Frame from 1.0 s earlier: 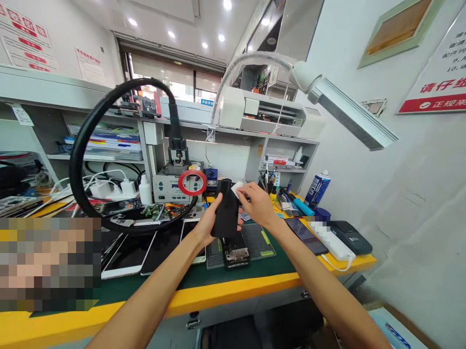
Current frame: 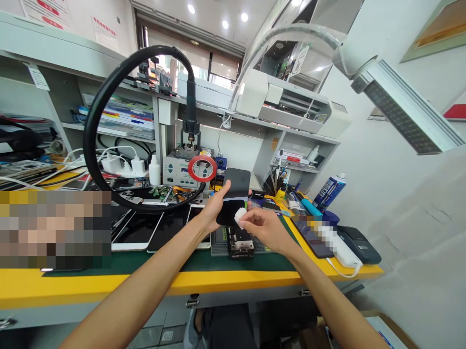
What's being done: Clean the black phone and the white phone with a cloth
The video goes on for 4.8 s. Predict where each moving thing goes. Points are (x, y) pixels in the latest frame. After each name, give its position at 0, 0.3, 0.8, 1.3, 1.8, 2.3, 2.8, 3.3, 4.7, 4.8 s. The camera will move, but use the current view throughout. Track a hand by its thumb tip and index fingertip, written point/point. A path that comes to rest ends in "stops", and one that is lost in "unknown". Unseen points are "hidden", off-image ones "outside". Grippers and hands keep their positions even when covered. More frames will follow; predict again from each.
small white cloth: (240, 216) (242, 212) (242, 204) (221, 220) (221, 219) (232, 223) (217, 222) (213, 217) (243, 232) (262, 221)
left hand: (232, 181)/(250, 189) (234, 183)/(250, 192) (231, 181)/(250, 190) (227, 179)/(248, 191) (226, 179)/(247, 191) (220, 177)/(249, 193) (226, 182)/(250, 199) (225, 182)/(243, 193) (227, 181)/(243, 191) (231, 187)/(245, 193)
right hand: (240, 222)/(241, 225) (245, 209)/(244, 211) (245, 211)/(240, 211) (225, 227)/(220, 229) (225, 226)/(221, 232) (236, 225)/(234, 232) (221, 219)/(223, 224) (219, 217)/(219, 222) (246, 229)/(248, 235) (268, 215)/(268, 219)

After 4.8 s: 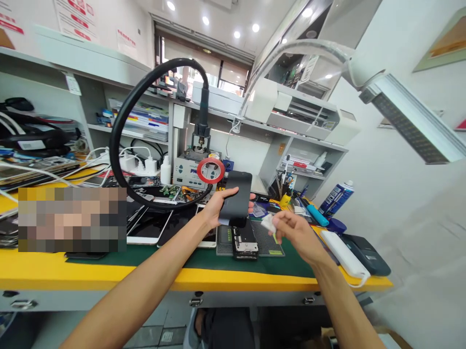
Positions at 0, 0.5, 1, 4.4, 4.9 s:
black phone screen: (236, 199) (259, 211) (280, 239) stops
small white cloth: (269, 223) (299, 221) (302, 223) hidden (278, 250)
left hand: (239, 189)/(252, 195) (260, 200)/(262, 205) (283, 224)/(277, 224) (249, 207)/(252, 203) (245, 208)/(247, 205)
right hand: (274, 217)/(274, 222) (302, 219)/(301, 221) (308, 222)/(305, 222) unknown

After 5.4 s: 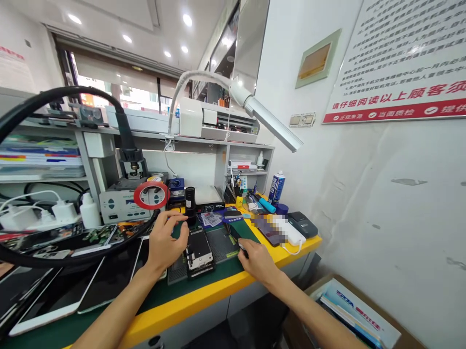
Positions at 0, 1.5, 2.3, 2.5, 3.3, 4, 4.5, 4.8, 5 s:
black phone screen: (236, 238) (160, 207) (148, 211) (148, 209) (150, 206) (160, 209) (157, 207) (157, 209) (153, 208)
small white cloth: hidden (157, 231) (163, 220) (156, 229) (169, 216) (166, 228) (164, 227) (171, 217) (170, 215)
left hand: (185, 223)/(188, 219) (148, 199)/(173, 203) (128, 205)/(158, 200) (126, 203)/(160, 198) (131, 199)/(161, 197) (146, 197)/(174, 200) (142, 196)/(170, 201) (141, 197)/(168, 196) (135, 197)/(163, 196)
right hand: (242, 249)/(236, 241) (163, 230)/(160, 233) (164, 225)/(165, 230) (160, 230)/(161, 234) (167, 219)/(174, 219) (169, 227)/(166, 228) (167, 231)/(162, 230) (172, 219)/(169, 217) (172, 220)/(170, 215)

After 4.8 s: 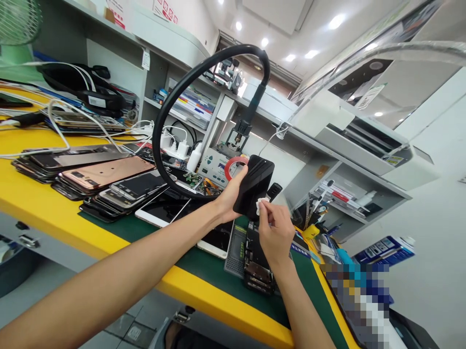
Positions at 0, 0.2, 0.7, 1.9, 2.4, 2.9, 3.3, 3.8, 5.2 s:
black phone screen: (253, 187) (252, 184) (253, 186) (251, 190) (254, 191) (258, 193) stops
small white cloth: (261, 204) (262, 202) (294, 207) (408, 239) (410, 239) (421, 223) (265, 203) (260, 202) (264, 208)
left hand: (248, 167)/(269, 181) (244, 165)/(266, 178) (251, 168)/(271, 180) (251, 173)/(255, 177) unknown
right hand: (261, 207)/(259, 202) (262, 209)/(261, 202) (299, 208)/(296, 204) (417, 234)/(419, 239) (423, 233)/(421, 236) (433, 223)/(425, 230) (271, 206)/(265, 205) (263, 207)/(259, 207) (262, 210)/(261, 217)

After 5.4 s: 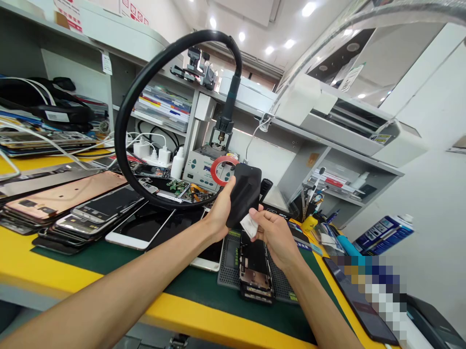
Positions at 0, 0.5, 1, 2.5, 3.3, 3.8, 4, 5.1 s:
black phone screen: (244, 196) (244, 198) (241, 203) (248, 199) (248, 198) (243, 190) (242, 190) (238, 188)
small white cloth: (249, 225) (246, 224) (248, 219) (261, 211) (258, 217) (242, 218) (238, 218) (249, 213)
left hand: (235, 177)/(259, 194) (236, 178)/(258, 194) (231, 183)/(251, 195) (239, 181)/(259, 194) (239, 180)/(261, 194) (227, 173)/(258, 194) (227, 175)/(260, 196) (226, 172)/(254, 182)
right hand: (250, 209)/(252, 225) (247, 209)/(250, 228) (248, 212)/(251, 228) (256, 210)/(251, 220) (254, 218)/(250, 219) (237, 218)/(234, 221) (231, 220)/(233, 219) (242, 213)/(242, 216)

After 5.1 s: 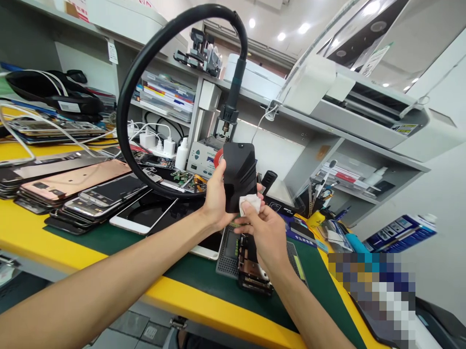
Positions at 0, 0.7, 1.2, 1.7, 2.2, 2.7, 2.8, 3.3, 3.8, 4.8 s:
black phone screen: (240, 177) (239, 177) (238, 178) (245, 185) (250, 187) (251, 188) (250, 189) (257, 192) (257, 192) (264, 203)
small white cloth: (250, 204) (246, 209) (253, 209) (256, 205) (262, 199) (261, 199) (261, 201) (264, 194) (247, 201) (265, 188)
left hand: (227, 161)/(256, 172) (225, 160)/(253, 169) (225, 160)/(255, 171) (234, 167)/(263, 177) (239, 168)/(263, 175) (242, 170)/(268, 179) (240, 169)/(265, 177) (248, 174)/(270, 181) (247, 176)/(270, 183) (255, 184)/(282, 199)
right hand: (243, 203)/(243, 206) (244, 205)/(248, 211) (250, 205)/(253, 207) (251, 203)/(249, 199) (258, 197)/(249, 202) (254, 198)/(249, 202) (256, 199)/(249, 202) (259, 194)/(267, 214) (240, 204)/(253, 199) (260, 189)/(260, 194)

